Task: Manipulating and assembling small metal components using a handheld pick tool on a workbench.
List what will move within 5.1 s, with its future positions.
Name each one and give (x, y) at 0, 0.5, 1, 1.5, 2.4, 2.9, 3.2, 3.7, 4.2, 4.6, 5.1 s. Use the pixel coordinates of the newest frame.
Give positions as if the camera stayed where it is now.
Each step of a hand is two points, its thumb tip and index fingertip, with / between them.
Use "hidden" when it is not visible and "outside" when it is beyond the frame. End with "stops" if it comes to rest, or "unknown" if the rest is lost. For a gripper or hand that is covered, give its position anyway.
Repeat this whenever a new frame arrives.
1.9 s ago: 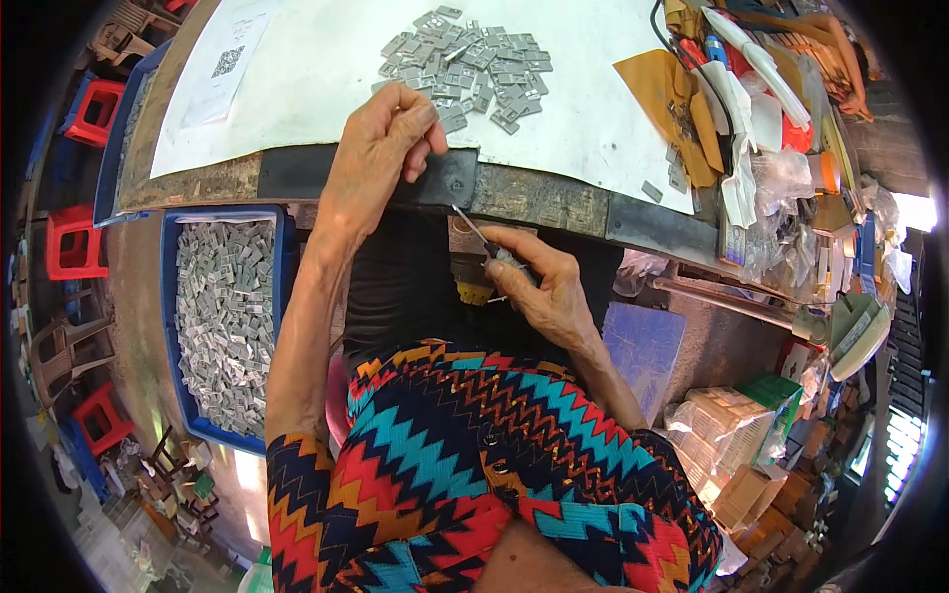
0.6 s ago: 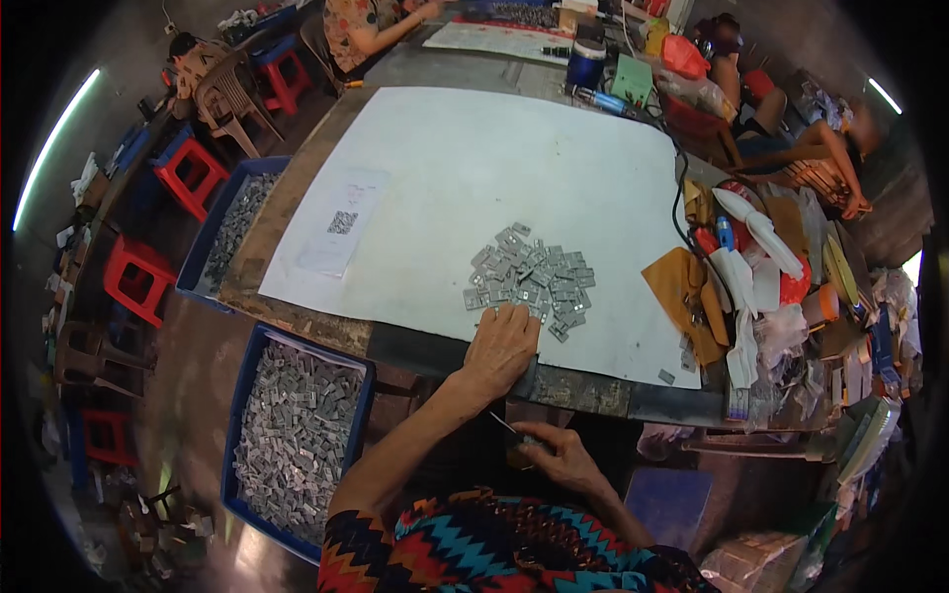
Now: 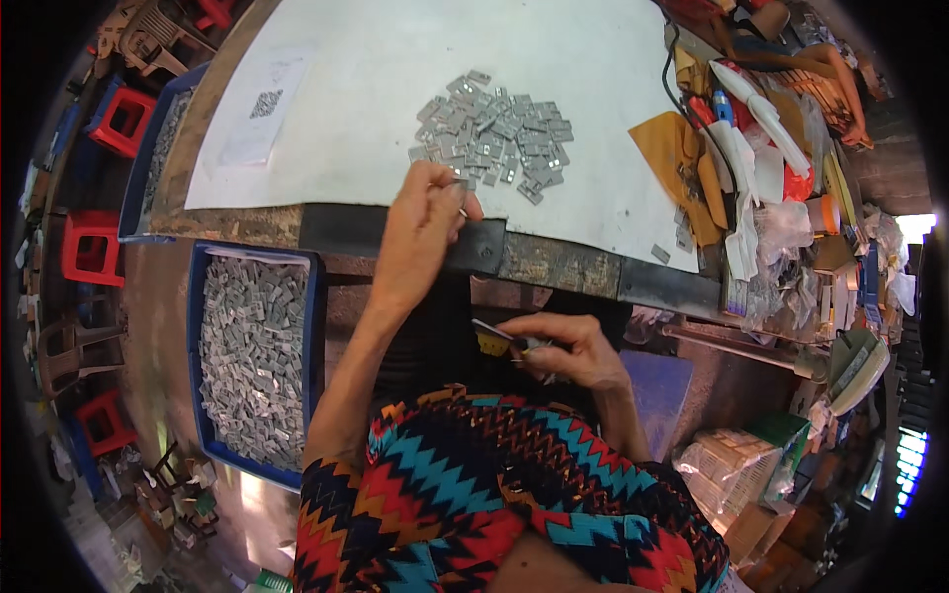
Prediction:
pick tool with gray wrapped handle: (517, 342) (509, 287) (506, 297) (511, 297) (504, 299) (501, 301) (490, 296) (505, 298) (521, 299) (521, 306) (522, 315)
small gray slotted metal plate: (461, 212) (463, 244) (464, 253) (468, 254) (463, 257) (459, 260) (461, 258) (444, 239) (426, 219) hidden hidden
left hand: (462, 188)/(459, 189) (464, 253)/(471, 239) (465, 261)/(467, 252) (468, 260)/(470, 257) (462, 267)/(464, 260) (460, 271)/(458, 264) (456, 275)/(459, 259) (471, 268)/(476, 250) (440, 179)/(448, 190) (453, 166)/(450, 161) (456, 177)/(443, 171)
right hand: (528, 357)/(505, 328) (512, 308)/(505, 267) (511, 314)/(502, 281) (515, 314)/(503, 283) (511, 313)/(497, 285) (505, 313)/(493, 284) (498, 323)/(491, 287) (513, 318)/(507, 295) (528, 318)/(517, 296) unknown

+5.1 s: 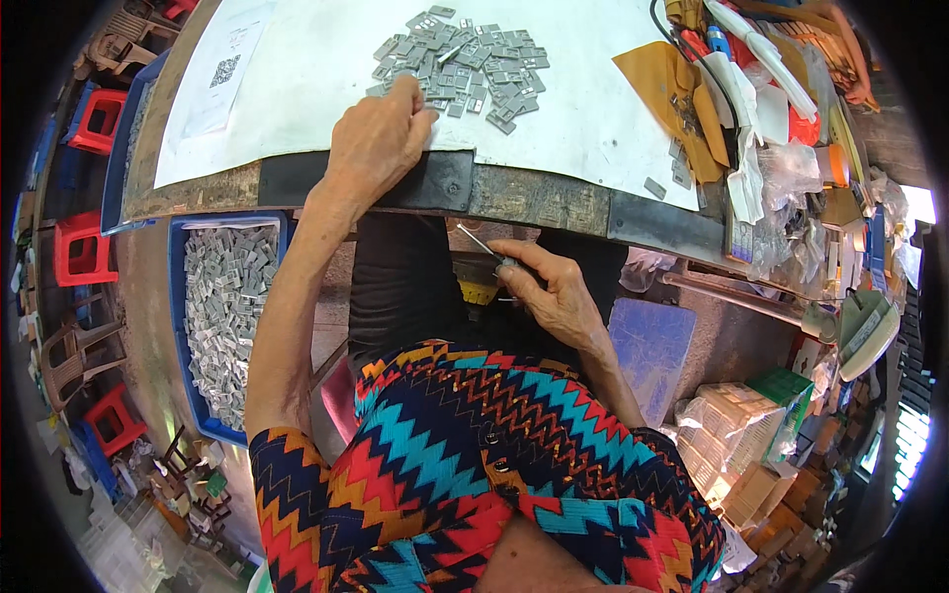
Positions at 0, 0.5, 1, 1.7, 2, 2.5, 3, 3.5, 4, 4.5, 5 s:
pick tool with gray wrapped handle: (500, 259) (502, 242) (497, 245) (483, 253) (480, 253) (462, 249) (421, 280) (464, 273) (480, 280) (472, 277) (472, 275)
small gray slotted metal plate: hidden (412, 191) (431, 209) (426, 211) (424, 214) (432, 213) (305, 244) hidden hidden hidden hidden
left hand: (421, 117)/(407, 112) (405, 192)/(399, 194) (422, 210)/(434, 192) (424, 220)/(427, 210) (424, 223)/(425, 214) (434, 229)/(435, 221) (303, 258)/(304, 246) (210, 274)/(203, 256) (436, 102)/(440, 85) (452, 103)/(442, 89) (437, 99)/(444, 85)
right hand: (502, 272)/(491, 244) (507, 261)/(494, 235) (500, 267)/(489, 234) (485, 275)/(477, 240) (483, 274)/(474, 243) (474, 274)/(463, 242) (434, 294)/(415, 261) (468, 288)/(456, 259) (483, 290)/(470, 263) (476, 290)/(463, 262) (473, 289)/(466, 262)

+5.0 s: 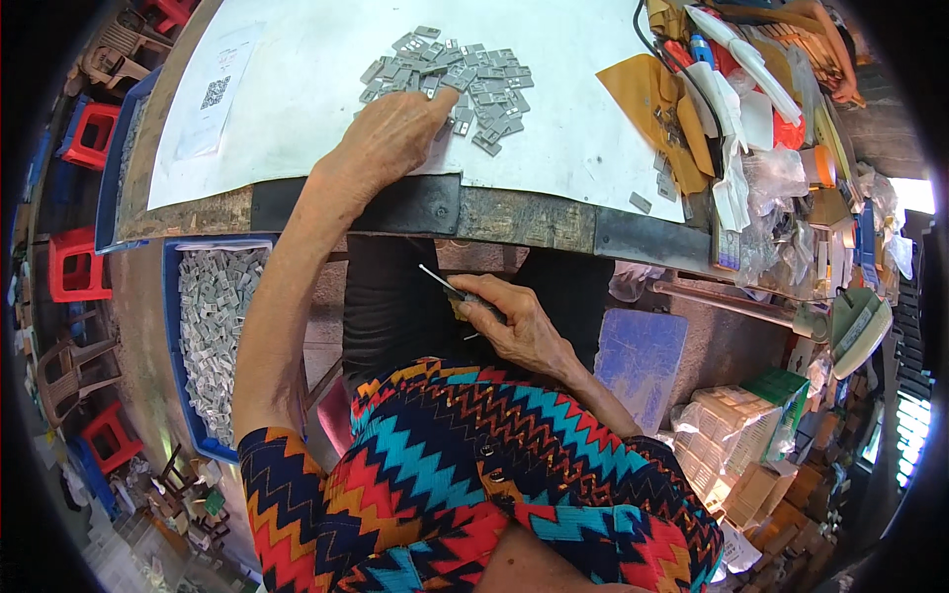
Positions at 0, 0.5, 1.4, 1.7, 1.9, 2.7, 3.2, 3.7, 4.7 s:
pick tool with gray wrapped handle: (461, 295) (462, 296) (485, 282) (508, 262) (502, 262) (493, 250) (490, 260) (500, 255) (484, 266)
small gray slotted metal plate: hidden hidden (408, 199) (457, 247) (477, 277) (451, 241) (435, 220) (448, 208) (434, 219)
left hand: (422, 120)/(429, 107) (411, 119)/(419, 109) (407, 206)/(409, 193) (451, 248)/(452, 226) (462, 273)/(464, 266) (470, 278)/(475, 273) (432, 218)/(441, 208) (451, 218)/(453, 197) (434, 229)/(437, 215)
right hand: (462, 310)/(455, 283) (465, 312)/(456, 283) (488, 298)/(473, 264) (491, 299)/(490, 242) (484, 295)/(492, 247) (478, 279)/(483, 246) (508, 265)/(471, 242) (508, 287)/(500, 241) (490, 290)/(480, 250)

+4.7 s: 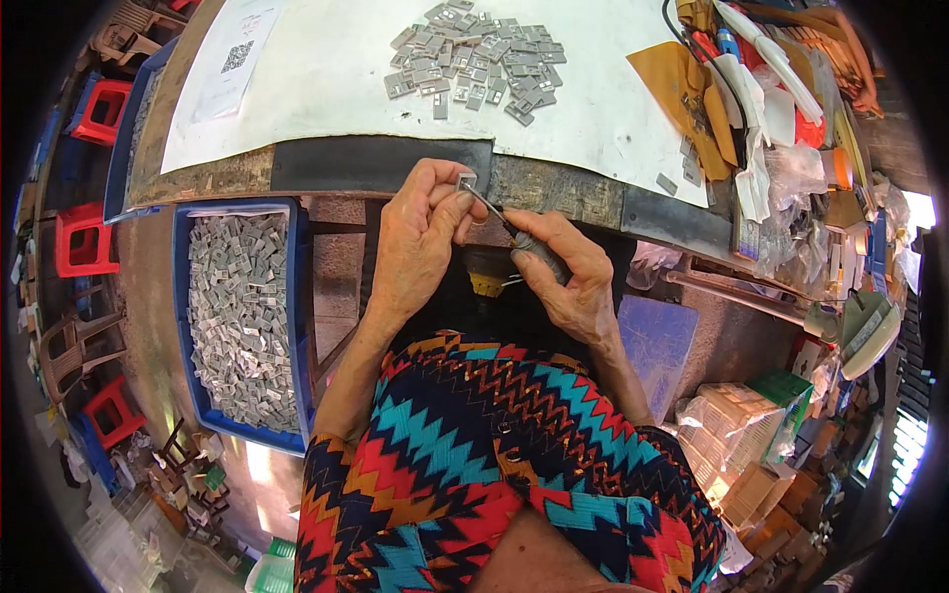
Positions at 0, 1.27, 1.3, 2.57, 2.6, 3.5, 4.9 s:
pick tool with gray wrapped handle: (515, 233) (501, 228) (499, 230) (518, 243) (521, 242) (538, 200) (493, 221)
small gray slotted metal plate: hidden hidden hidden hidden hidden (481, 140) (464, 176)
left hand: (465, 192)/(469, 179) (456, 202)/(460, 183) (458, 204)/(463, 185) (432, 100)/(423, 98) (433, 102)/(423, 100) (473, 140)/(477, 126) (457, 191)/(456, 182)
right hand: (519, 258)/(512, 216) (509, 258)/(493, 227) (508, 260)/(492, 228) (519, 269)/(513, 233) (520, 269)/(515, 233) (535, 226)/(535, 181) (499, 252)/(493, 210)

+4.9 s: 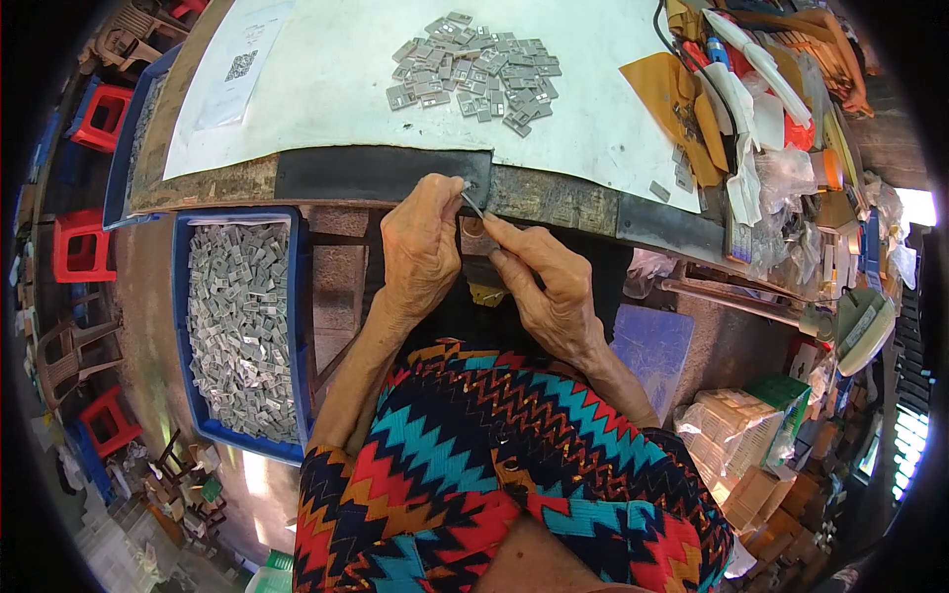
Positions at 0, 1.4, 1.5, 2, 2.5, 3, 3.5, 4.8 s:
pick tool with gray wrapped handle: (492, 228) (508, 252) (507, 253) (507, 251) (516, 239) (535, 218) (521, 232) (486, 225)
small gray slotted metal plate: hidden hidden hidden hidden hidden (465, 164) (470, 180) (452, 188)
left hand: (457, 200)/(457, 191) (431, 96)/(434, 82) (431, 98)/(433, 87) (435, 110)/(434, 99) (432, 91)/(435, 81) (449, 159)/(475, 150) (466, 186)/(471, 172) (447, 200)/(451, 176)
right hand: (498, 258)/(493, 217) (508, 275)/(503, 237) (507, 276)/(502, 238) (508, 269)/(501, 235) (513, 262)/(508, 228) (534, 237)/(529, 196) (519, 253)/(514, 213) (497, 255)/(487, 211)

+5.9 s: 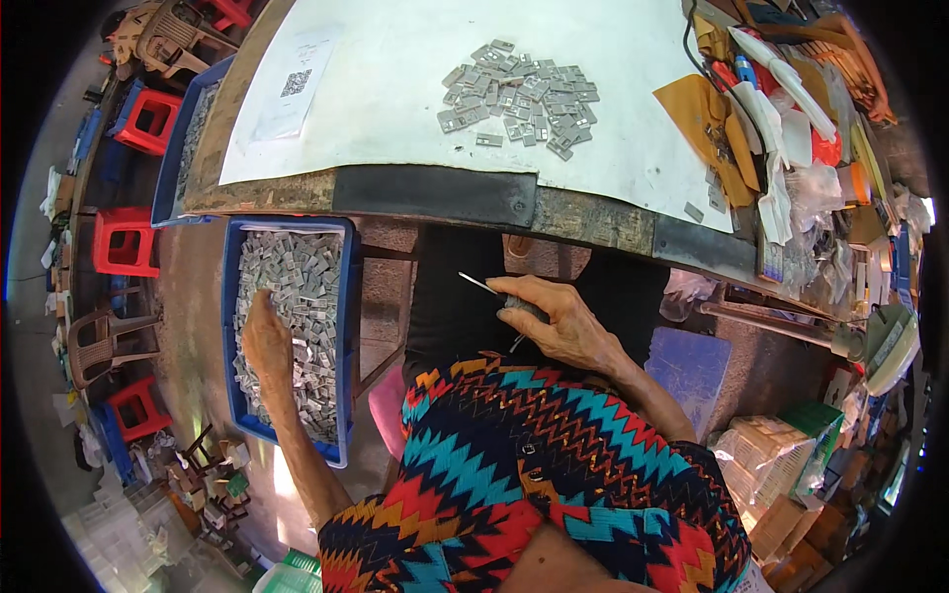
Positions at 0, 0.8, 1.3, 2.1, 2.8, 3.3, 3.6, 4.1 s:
pick tool with gray wrapped handle: (504, 298) (522, 298) (535, 279) (564, 257) (548, 259) (544, 261) (543, 262) (529, 258)
small gray slotted metal plate: (489, 141) (487, 126) (485, 116) (520, 221) (505, 213) (506, 218) stops
left hand: (268, 310)/(265, 293) (484, 144)/(491, 136) (481, 133)/(485, 106) (513, 222)/(519, 215) (507, 219)/(512, 212) (507, 227)/(510, 215) (505, 229)/(508, 216) (500, 234)/(507, 215)
right hand: (507, 316)/(494, 285) (522, 317)/(511, 283) (541, 303)/(532, 269) (562, 281)/(557, 241) (545, 279)/(538, 240) (543, 281)/(535, 240) (542, 282)/(535, 243) (537, 292)/(531, 249)

